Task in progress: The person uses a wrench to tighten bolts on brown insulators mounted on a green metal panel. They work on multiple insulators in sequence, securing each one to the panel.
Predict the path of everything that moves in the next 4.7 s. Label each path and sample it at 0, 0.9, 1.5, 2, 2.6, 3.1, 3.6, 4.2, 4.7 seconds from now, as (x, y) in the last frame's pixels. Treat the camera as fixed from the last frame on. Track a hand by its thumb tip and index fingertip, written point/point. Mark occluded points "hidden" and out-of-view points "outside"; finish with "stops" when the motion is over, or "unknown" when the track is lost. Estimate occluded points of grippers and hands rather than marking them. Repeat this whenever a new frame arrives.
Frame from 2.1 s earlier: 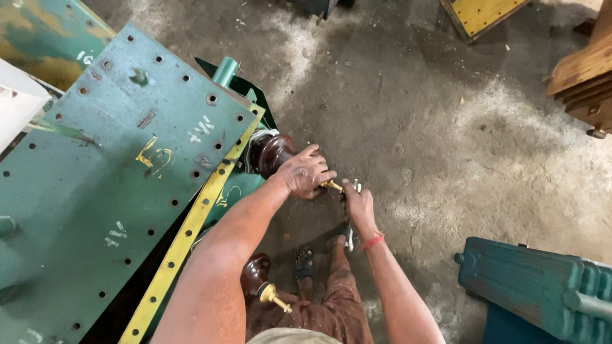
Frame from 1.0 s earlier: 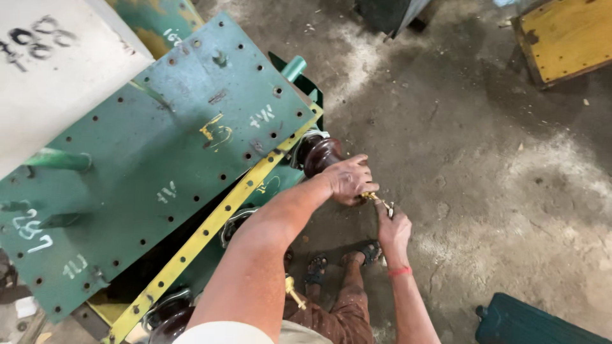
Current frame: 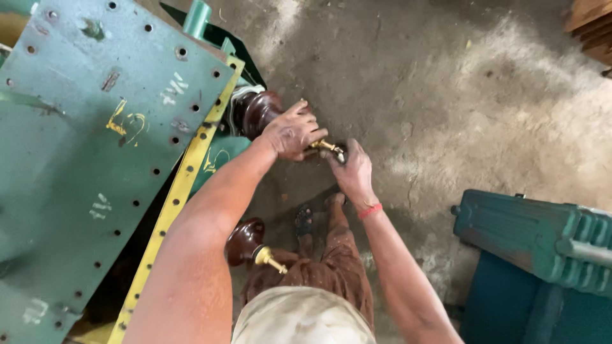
silver open-ended wrench: (350, 167) (347, 177) (353, 168) (367, 187) (359, 157) (348, 157) (302, 213) (338, 164) (340, 169)
left hand: (307, 153)/(327, 133) (306, 155)/(328, 133) (308, 155)/(327, 133) (317, 154)/(321, 134) (313, 160)/(321, 146) (312, 162)/(331, 147) (318, 160)/(328, 145) (309, 159)/(321, 143) (305, 158)/(320, 138)
right hand: (331, 148)/(342, 149) (334, 137)/(336, 154) (332, 151)/(340, 151) (364, 147)/(356, 166) (350, 154)/(351, 152) (340, 159)/(341, 156) (309, 192)/(302, 197) (330, 149)/(334, 159) (327, 149)/(335, 162)

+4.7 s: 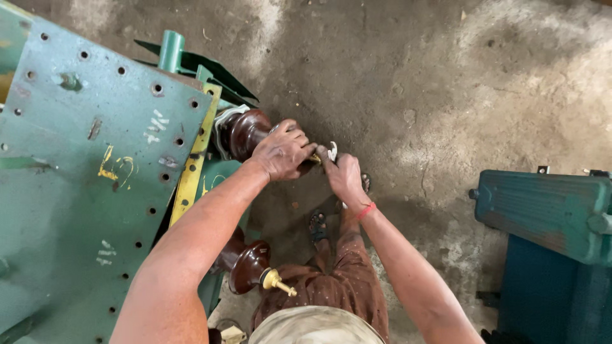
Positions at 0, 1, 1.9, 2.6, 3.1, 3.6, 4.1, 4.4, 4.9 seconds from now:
right hand: (323, 156)/(333, 167) (325, 150)/(325, 167) (321, 150)/(332, 162) (317, 153)/(326, 147) (316, 156)/(324, 145) (316, 156)/(322, 143) (314, 154)/(321, 145) stops

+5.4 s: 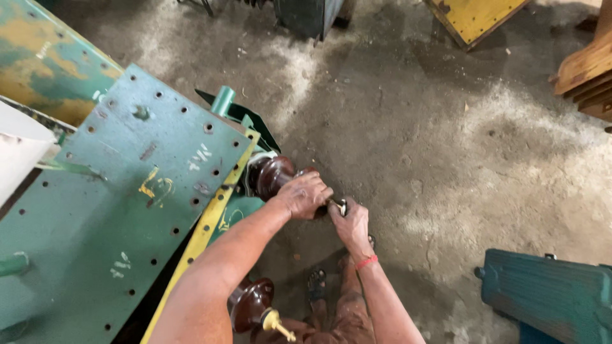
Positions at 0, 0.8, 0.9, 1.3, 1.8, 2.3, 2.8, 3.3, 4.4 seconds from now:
silver open-ended wrench: (349, 220) (349, 218) (349, 220) (349, 219) (344, 219) (337, 276) (348, 208) (349, 235) (335, 230)
left hand: (319, 210)/(325, 197) (320, 210)/(325, 197) (319, 211)/(324, 197) (319, 208)/(324, 197) (317, 209)/(324, 197) (323, 218)/(324, 201) (311, 221)/(324, 203) stops
right hand: (332, 203)/(340, 209) (334, 202)/(341, 207) (331, 201)/(338, 201) (331, 203)/(337, 201) (333, 200)/(339, 209) (341, 254)/(336, 266) (338, 213)/(334, 206) (341, 226)/(339, 226) (327, 218)/(327, 211)

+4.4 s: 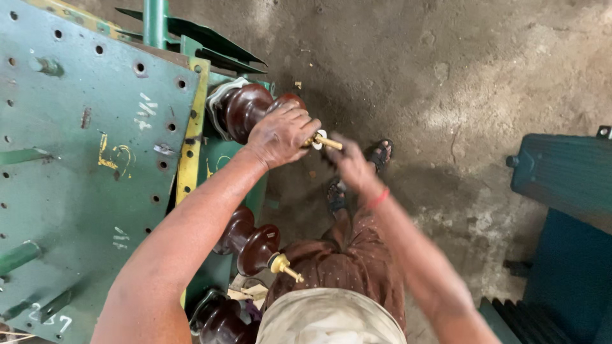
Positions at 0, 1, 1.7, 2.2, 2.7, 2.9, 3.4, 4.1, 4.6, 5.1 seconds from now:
silver open-ended wrench: (335, 155) (300, 178) (304, 177) (346, 128) (348, 159) (355, 129) (349, 124) (319, 163) (347, 150) (300, 177)
left hand: (301, 150)/(313, 126) (308, 135)/(319, 119) (304, 140)/(317, 120) (302, 150)/(315, 123) (304, 148)/(315, 124) (302, 150)/(314, 125) (303, 149)/(316, 124) (296, 147)/(316, 122) stops
right hand: (322, 144)/(323, 134) (315, 159)/(304, 166) (320, 150)/(308, 155) (330, 133)/(337, 134) (334, 152)/(332, 154) (338, 132)/(343, 130) (330, 134)/(334, 129) (319, 140)/(309, 148) (333, 145)/(332, 144) (319, 159)/(311, 167)

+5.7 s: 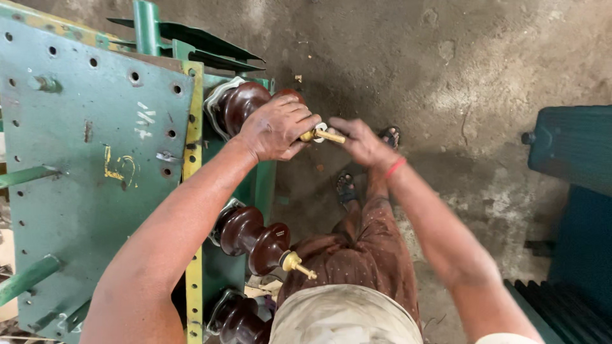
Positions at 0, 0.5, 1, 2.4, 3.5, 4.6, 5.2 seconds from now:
silver open-ended wrench: (344, 136) (348, 148) (305, 176) (308, 170) (350, 140) (345, 118) (348, 114)
right hand: (323, 131)/(326, 122) (333, 135)/(333, 138) (323, 161)/(312, 170) (315, 141)/(302, 149) (330, 135)/(335, 136) (320, 129)/(326, 130) (331, 129)/(339, 123)

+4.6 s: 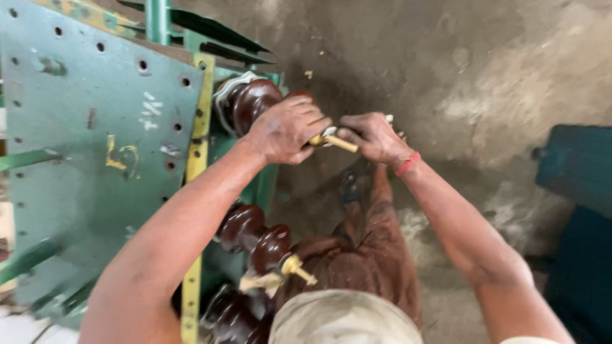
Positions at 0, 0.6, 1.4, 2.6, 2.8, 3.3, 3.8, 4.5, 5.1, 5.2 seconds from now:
silver open-ended wrench: (358, 125) (360, 121) (320, 184) (333, 249) (340, 236) (336, 251) (344, 233) (344, 230) (353, 222) (349, 222)
left hand: (307, 150)/(324, 123) (309, 151)/(326, 125) (314, 139)/(329, 120) (294, 252)/(303, 228) (295, 250)/(305, 226) (302, 246)/(314, 223) (307, 239)/(314, 219) (305, 234)/(315, 214) stops
right hand: (331, 135)/(337, 136) (342, 135)/(350, 130) (331, 161)/(323, 169) (315, 246)/(330, 239) (320, 237)/(331, 236) (321, 247)/(338, 240) (328, 226)/(342, 222) (324, 223)/(342, 223) (332, 215)/(346, 213) (333, 216)/(345, 212)

